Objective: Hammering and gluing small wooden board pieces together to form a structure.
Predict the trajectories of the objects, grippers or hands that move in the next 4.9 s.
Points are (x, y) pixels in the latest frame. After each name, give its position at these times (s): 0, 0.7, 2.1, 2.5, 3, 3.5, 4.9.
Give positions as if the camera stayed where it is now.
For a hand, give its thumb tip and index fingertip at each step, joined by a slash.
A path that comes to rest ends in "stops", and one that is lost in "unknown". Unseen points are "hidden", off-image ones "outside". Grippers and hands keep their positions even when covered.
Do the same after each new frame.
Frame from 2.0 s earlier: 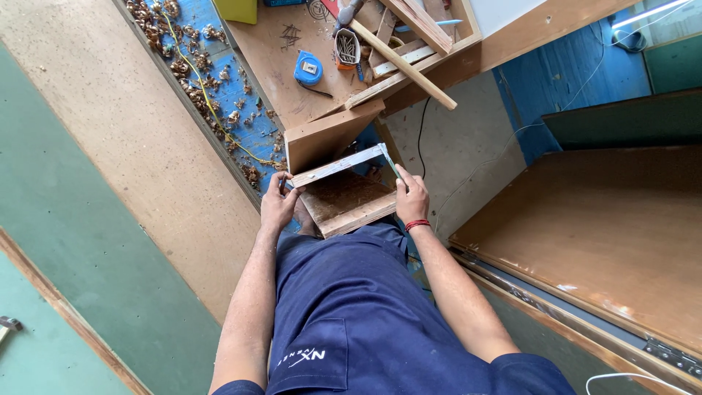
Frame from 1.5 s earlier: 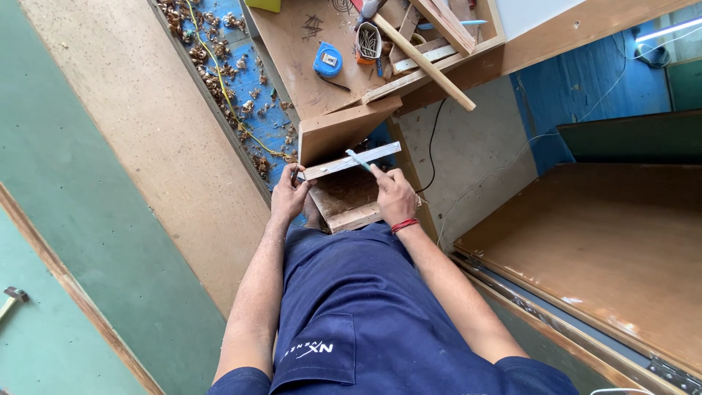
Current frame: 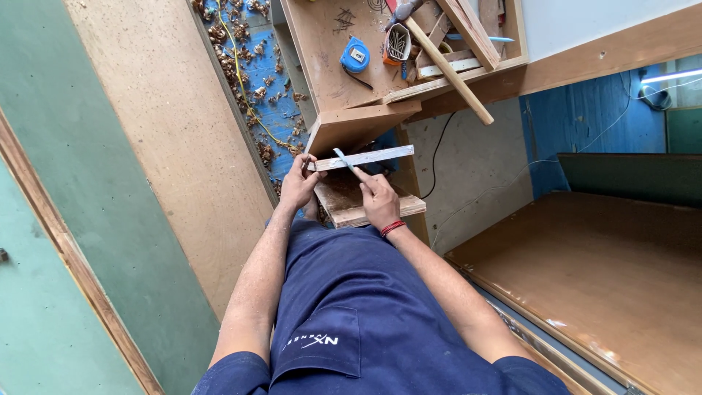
teal glue brush: (347, 162) (325, 176) (333, 173) (373, 163) (417, 155) (422, 159) outside
small plywood board: (362, 159) (360, 160) (360, 158) (358, 158) (359, 152) (357, 149) (349, 149)
left hand: (323, 174)/(314, 161) (321, 176)/(315, 163) (319, 172)/(312, 158) (318, 172)/(311, 159) (319, 162)/(310, 152) (319, 157)/(306, 149) (322, 172)/(293, 148)
right hand: (363, 186)/(354, 169) (349, 191)/(337, 174) (363, 190)/(350, 177) (399, 180)/(388, 169) (434, 175)/(430, 160) (442, 172)/(438, 161) outside

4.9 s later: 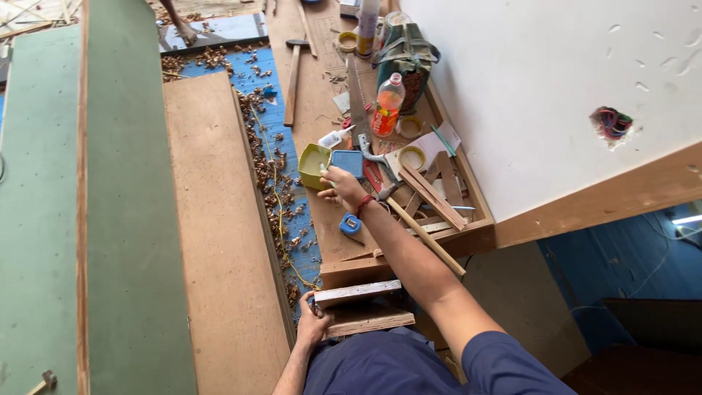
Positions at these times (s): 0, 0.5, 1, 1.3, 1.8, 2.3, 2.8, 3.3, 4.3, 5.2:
wooden edge strip: (429, 201) (429, 201) (424, 190) (418, 207) (351, 292) (351, 292) (354, 289) (357, 290) (362, 288) (365, 290)
left hand: (332, 315)/(311, 293) (330, 311)/(314, 304) (332, 308)/(319, 298) (331, 302)/(318, 292) (326, 303)/(313, 292) (329, 300)/(315, 293) (322, 306)/(312, 287) (320, 303)/(318, 290) (318, 285)/(301, 265) (347, 199)/(345, 194)
right hand: (324, 172)/(318, 168) (431, 210)/(429, 199) (444, 215)/(448, 203) (444, 230)/(445, 217) (391, 293)/(384, 282) (388, 293)/(380, 279) (390, 291)/(384, 277) (393, 293)/(388, 278) (405, 291)/(396, 271) (407, 290)/(399, 276)

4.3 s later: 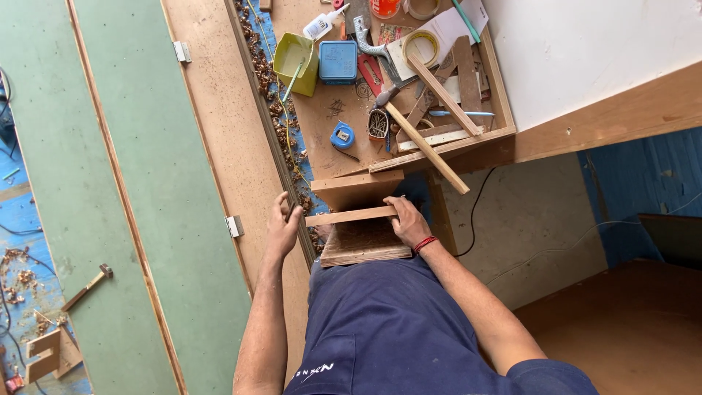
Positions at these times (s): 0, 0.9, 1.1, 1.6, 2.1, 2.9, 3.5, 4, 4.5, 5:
small plywood board: (351, 221) (354, 215) (355, 209) (354, 207) (350, 207) (351, 222) (357, 223) (363, 223) (360, 222) (357, 220)
wooden edge strip: (351, 216) (354, 218) (355, 216) (350, 216) (347, 216) (355, 219) (362, 221) (365, 221) (361, 221) (358, 217)
hammer with long wooden handle: (422, 144) (422, 144) (422, 144) (422, 144) (422, 144) (422, 144) (422, 144) (422, 144) (418, 140) (455, 194)
left hand: (303, 213)/(287, 193) (335, 120)/(333, 114) (330, 111)/(333, 105) (340, 104)/(338, 98) (345, 98)/(346, 94) (384, 208)/(386, 205) (386, 214)/(387, 210) (387, 213)/(391, 210) (390, 206)/(391, 202) (391, 209)/(393, 204)
right hand: (395, 220)/(386, 199) (398, 218)/(390, 204) (398, 217)/(391, 203) (394, 219)/(389, 205) (389, 221)/(387, 207) (395, 227)/(397, 209) (396, 232)/(397, 212) (435, 200)/(437, 182) (436, 172)/(443, 156) (461, 219)/(461, 213)

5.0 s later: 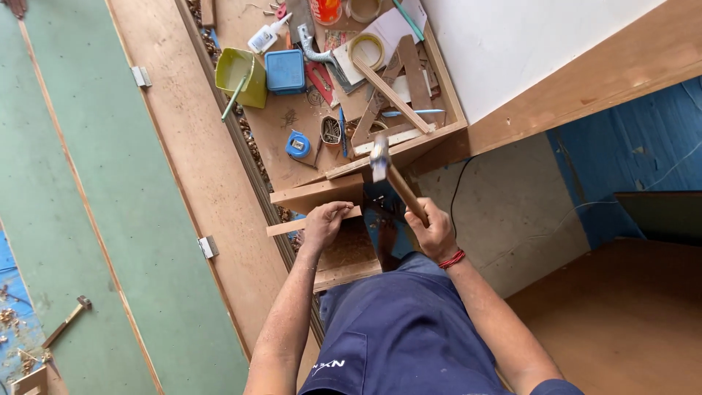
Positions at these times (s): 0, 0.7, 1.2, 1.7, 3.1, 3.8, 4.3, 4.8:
small plywood board: (314, 224) (309, 228) (309, 226) (309, 227) (313, 226) (314, 225) (316, 222) (328, 214)
hammer with long wooden handle: (403, 189) (385, 223) (382, 228) (379, 233) (382, 229) (399, 225) (405, 223) (416, 235)
left hand: (347, 209)/(349, 204) (342, 213)/(345, 212) (336, 215)/(344, 211) (339, 215)/(345, 213) (341, 216)/(346, 211) (350, 225)/(348, 207) stops
right hand: (406, 213)/(410, 207) (400, 246)/(400, 235) (401, 256)/(394, 229) (401, 259)/(392, 235) (402, 255)/(393, 231) (414, 252)/(408, 229) (420, 249)/(418, 225) (430, 258)/(428, 235)

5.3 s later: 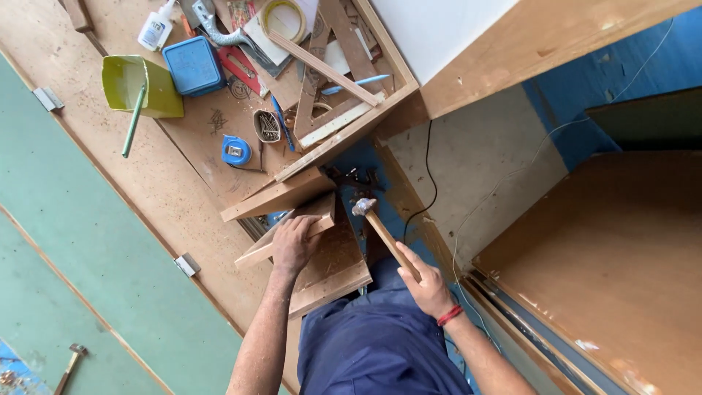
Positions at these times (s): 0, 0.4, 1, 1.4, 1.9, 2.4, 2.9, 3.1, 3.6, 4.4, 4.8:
small plywood board: (294, 228) (283, 221) (280, 221) (281, 224) (285, 227) stops
hammer with long wooden handle: (387, 240) (400, 254) (404, 261) (383, 260) (371, 255) (367, 254) (370, 255) (380, 269) (375, 272) (360, 245) (363, 250)
right hand: (399, 268)/(400, 240) (407, 286)/(413, 257) (403, 294)/(406, 288) (388, 290)/(392, 286) (374, 285)/(381, 284) (373, 283)/(380, 282) (375, 283)/(382, 286) (380, 291)/(381, 279) (376, 294)/(380, 289) (369, 272)/(379, 277) (375, 274)/(384, 273)

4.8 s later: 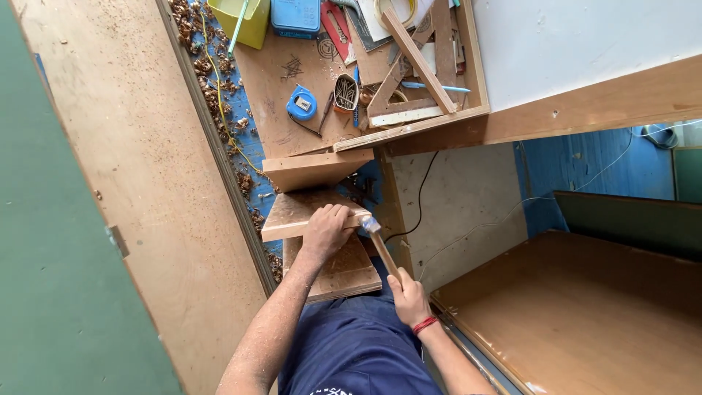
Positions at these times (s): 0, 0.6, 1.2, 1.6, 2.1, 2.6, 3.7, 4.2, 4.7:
small plywood board: (313, 214) (316, 213) (311, 215) (305, 218) (304, 220) (311, 220) (330, 205) (326, 203) (315, 208)
wooden edge strip: (316, 226) (319, 226) (315, 223) (305, 221) (305, 221) (310, 221) (323, 214) (319, 212) (314, 206)
hammer with long wooden handle: (385, 256) (400, 246) (398, 245) (416, 282) (404, 304) (405, 264) (418, 227) (428, 233) (412, 257)
left hand: (352, 229)/(349, 216) (354, 227)/(349, 216) (352, 227)/(356, 210) (347, 224)/(356, 207) (349, 227)/(356, 206) (310, 230)/(309, 216) (311, 221)/(307, 211) (313, 219)/(317, 206) (308, 215)/(316, 197)
right hand: (395, 282)/(397, 284) (401, 273)/(401, 281) (399, 271)/(400, 281) (415, 291)/(407, 306) (400, 315)/(396, 326) (399, 282)/(398, 285) (416, 239)/(417, 248) (423, 246)/(423, 259) (404, 265)/(400, 277)

